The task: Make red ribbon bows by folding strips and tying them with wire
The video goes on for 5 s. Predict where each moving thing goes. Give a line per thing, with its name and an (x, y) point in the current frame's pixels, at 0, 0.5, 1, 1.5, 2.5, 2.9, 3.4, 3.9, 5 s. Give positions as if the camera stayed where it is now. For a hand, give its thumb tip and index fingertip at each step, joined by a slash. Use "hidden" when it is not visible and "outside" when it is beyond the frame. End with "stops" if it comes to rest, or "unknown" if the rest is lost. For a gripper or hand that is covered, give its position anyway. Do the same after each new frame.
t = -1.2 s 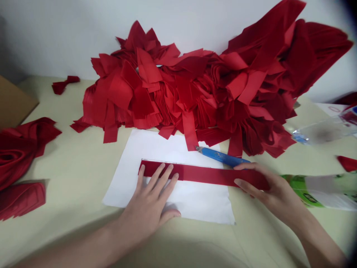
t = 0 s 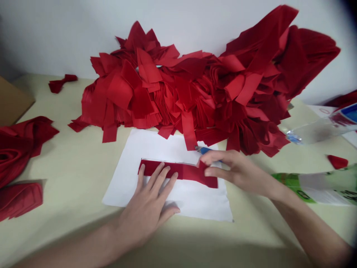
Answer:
red ribbon strip: (184, 172) (173, 171) stops
left hand: (179, 207)/(178, 175) (178, 207)/(171, 179) (177, 207)/(173, 179) stops
right hand: (203, 170)/(202, 168) (178, 166)/(180, 165) (179, 165)/(180, 165) (179, 164)/(180, 165) (217, 174)/(211, 172) (215, 181)/(209, 177) (214, 182)/(211, 180) (215, 183)/(210, 181) (180, 178)/(176, 178)

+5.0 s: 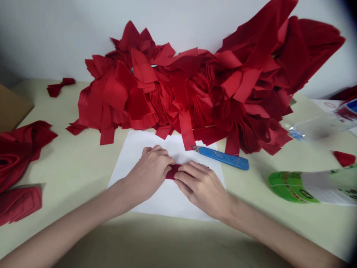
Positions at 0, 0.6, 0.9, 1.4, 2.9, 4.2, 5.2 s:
left hand: (169, 160)/(173, 172) (166, 160)/(167, 168) (162, 167)/(170, 169) (170, 166)/(171, 171) (170, 176)/(172, 185) (164, 166)/(161, 175) (163, 164)/(162, 174)
right hand: (178, 178)/(174, 179) (177, 182)/(178, 186) (180, 166)/(176, 165) (179, 168)/(180, 172) (177, 186)/(180, 184) (184, 169)/(181, 175) (183, 167)/(183, 172)

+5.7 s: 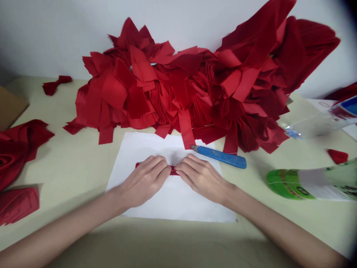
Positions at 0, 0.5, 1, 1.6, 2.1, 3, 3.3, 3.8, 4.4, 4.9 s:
left hand: (162, 171)/(168, 175) (164, 174)/(165, 180) (163, 172)/(161, 181) (170, 172)/(168, 178) (167, 170)/(165, 179) (170, 169)/(166, 177) (165, 175)/(163, 181) (165, 177)/(164, 185) (170, 173)/(169, 176) (172, 201)/(181, 196)
right hand: (180, 171)/(179, 174) (185, 176)/(181, 176) (180, 174)/(179, 175) (177, 170)/(181, 177) (178, 170)/(179, 173) (179, 169)/(183, 173) (180, 175)/(182, 179) (181, 179)/(180, 179) (177, 173)/(180, 177) (178, 172)/(176, 175)

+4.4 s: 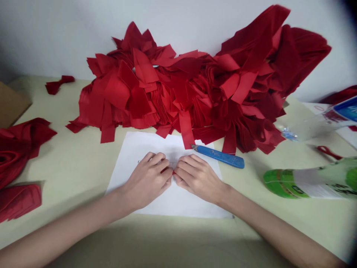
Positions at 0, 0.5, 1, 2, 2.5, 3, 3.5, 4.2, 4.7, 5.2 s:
red ribbon strip: (173, 173) (172, 172) (163, 166) (176, 170) (176, 168) (175, 167) (172, 167) (171, 166) (173, 167) (176, 169)
left hand: (170, 171)/(169, 175) (172, 198)/(181, 193) (160, 176)/(167, 181) (167, 169)/(166, 177) (168, 165)/(167, 172) (167, 166)/(166, 173) (165, 167)/(168, 167) (164, 167)/(168, 170) (165, 166)/(167, 172) (169, 164)/(169, 170)
right hand: (177, 172)/(180, 176) (178, 171)/(177, 174) (178, 172)/(178, 175) (218, 160)/(214, 156) (212, 163)/(207, 161) (178, 168)/(176, 168) (177, 167)/(173, 169) (177, 168)/(174, 169) (177, 168)/(174, 170) (177, 167)/(176, 172)

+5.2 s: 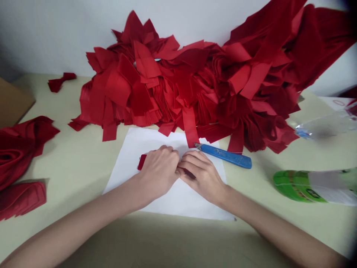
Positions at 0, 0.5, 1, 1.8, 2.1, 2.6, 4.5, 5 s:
red ribbon strip: (178, 169) (148, 164) (190, 166) (180, 152) (185, 148) (186, 148) (177, 98) (172, 95)
left hand: (172, 164)/(172, 170) (171, 165)/(175, 173) (170, 167)/(177, 175) (177, 148)/(173, 149) (184, 151)/(180, 152) (187, 152)/(183, 155) (183, 89)/(180, 100) (184, 91)/(179, 95)
right hand: (180, 167)/(179, 171) (181, 167)/(180, 172) (224, 155)/(218, 150) (190, 157)/(190, 154) (189, 151)/(186, 150) (192, 149)/(191, 152) unknown

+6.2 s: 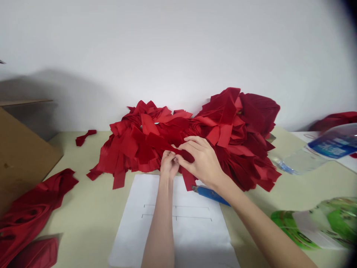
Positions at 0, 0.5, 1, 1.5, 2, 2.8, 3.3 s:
right hand: (180, 154)/(179, 151) (183, 151)/(179, 150) (183, 149)/(179, 150) (180, 150)/(177, 151) (217, 132)/(207, 130) (193, 151)/(195, 146) (203, 151)/(201, 147)

